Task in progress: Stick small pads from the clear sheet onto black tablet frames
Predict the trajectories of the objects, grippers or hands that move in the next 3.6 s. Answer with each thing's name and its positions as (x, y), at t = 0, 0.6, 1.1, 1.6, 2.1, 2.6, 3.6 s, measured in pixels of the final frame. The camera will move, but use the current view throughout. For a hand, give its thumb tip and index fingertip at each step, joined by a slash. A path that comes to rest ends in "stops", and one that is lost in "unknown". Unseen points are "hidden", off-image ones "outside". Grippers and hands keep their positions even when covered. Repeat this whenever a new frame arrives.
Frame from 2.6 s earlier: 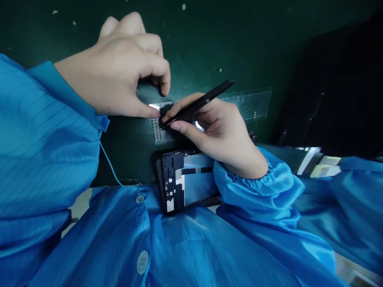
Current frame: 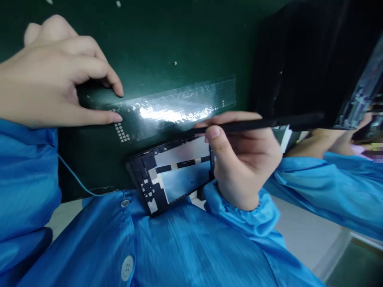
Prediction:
black tweezers: (259, 124) (147, 112) (252, 138) (259, 139) (151, 111) (274, 137) (254, 195)
black tablet frame: (178, 169) (178, 169) (178, 169) (178, 169) (178, 169) (178, 169) (193, 165)
left hand: (122, 113)/(114, 92) (124, 117)/(119, 96) (118, 113)/(114, 88) (107, 102)/(112, 78) (115, 117)/(113, 87) (151, 132)/(126, 90) (178, 186)/(157, 137)
right hand: (199, 128)/(200, 123) (118, 133)/(124, 129) (229, 133)/(231, 131) (208, 133)/(213, 126) (128, 136)/(127, 130) (257, 139)/(248, 137) (237, 186)/(243, 184)

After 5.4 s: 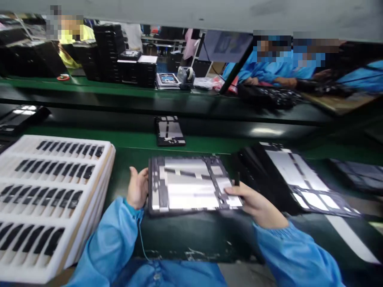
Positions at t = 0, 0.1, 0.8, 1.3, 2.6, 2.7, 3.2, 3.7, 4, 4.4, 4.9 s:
black tweezers: hidden hidden (182, 185) (178, 187) (179, 188) (179, 187) (217, 219) (216, 234) (179, 190) (181, 189) (240, 223)
black tablet frame: (193, 184) (201, 203) (205, 247) stops
left hand: (150, 168)/(154, 168) (161, 180)/(164, 179) (166, 187)/(166, 185) (168, 196)/(167, 191) (169, 196)/(167, 189) (168, 196)/(167, 188) (173, 195)/(167, 188) stops

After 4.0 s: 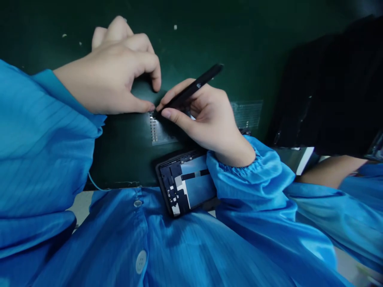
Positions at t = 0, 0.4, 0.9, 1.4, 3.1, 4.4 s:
black tweezers: (190, 89) (201, 86) (276, 160) (308, 144) (307, 140) (292, 195)
left hand: (167, 104)/(150, 90) (180, 99)/(154, 88) unknown
right hand: (154, 111)/(161, 105) (172, 111)/(177, 105) (244, 148)/(250, 145) (236, 137)/(243, 132) (246, 133)/(249, 130) (271, 188)/(270, 187)

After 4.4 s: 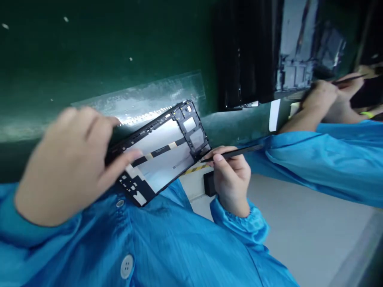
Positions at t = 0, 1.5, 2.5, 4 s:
black tweezers: (232, 153) hidden (363, 43) (92, 98)
black tablet frame: (296, 40) (296, 40) (322, 7) (119, 155)

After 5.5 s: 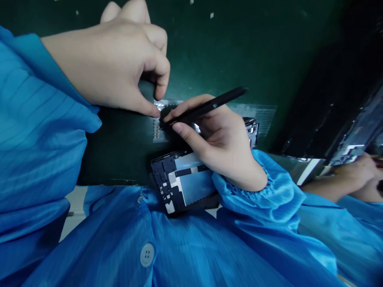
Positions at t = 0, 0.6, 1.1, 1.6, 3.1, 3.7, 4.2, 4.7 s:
black tweezers: (206, 107) (204, 105) (246, 166) (269, 148) (318, 133) (199, 114) (301, 145) (330, 134)
left hand: (177, 106)/(152, 97) (189, 103)/(154, 93) (175, 103)/(151, 86) (177, 106)/(151, 87) (181, 105)/(150, 86) (185, 106)/(150, 90) unknown
right hand: (170, 124)/(170, 115) (165, 121)/(166, 116) (214, 160)/(223, 155) (197, 150)/(201, 144) (229, 135)/(235, 127) (168, 129)/(166, 128) (264, 136)/(270, 133) (239, 134)/(245, 126)

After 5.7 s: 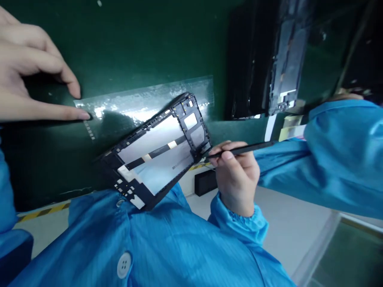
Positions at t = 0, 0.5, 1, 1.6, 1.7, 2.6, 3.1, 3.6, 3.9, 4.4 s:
black tweezers: (239, 150) (235, 158) (203, 159) (155, 152) (156, 152) (154, 166) (154, 164) (212, 185) (240, 195) hidden
black tablet frame: (157, 153) (157, 153) (157, 153) (157, 153) (157, 153) (157, 153) (157, 153) (157, 155) (188, 138) outside
right hand: (221, 151)/(223, 147) (212, 156)/(216, 154) (158, 175)/(155, 164) (134, 161)/(121, 151) (134, 160)/(121, 151) (134, 162)/(121, 157) (133, 164)/(123, 155) (157, 200)/(160, 190) (200, 168)/(208, 151) outside

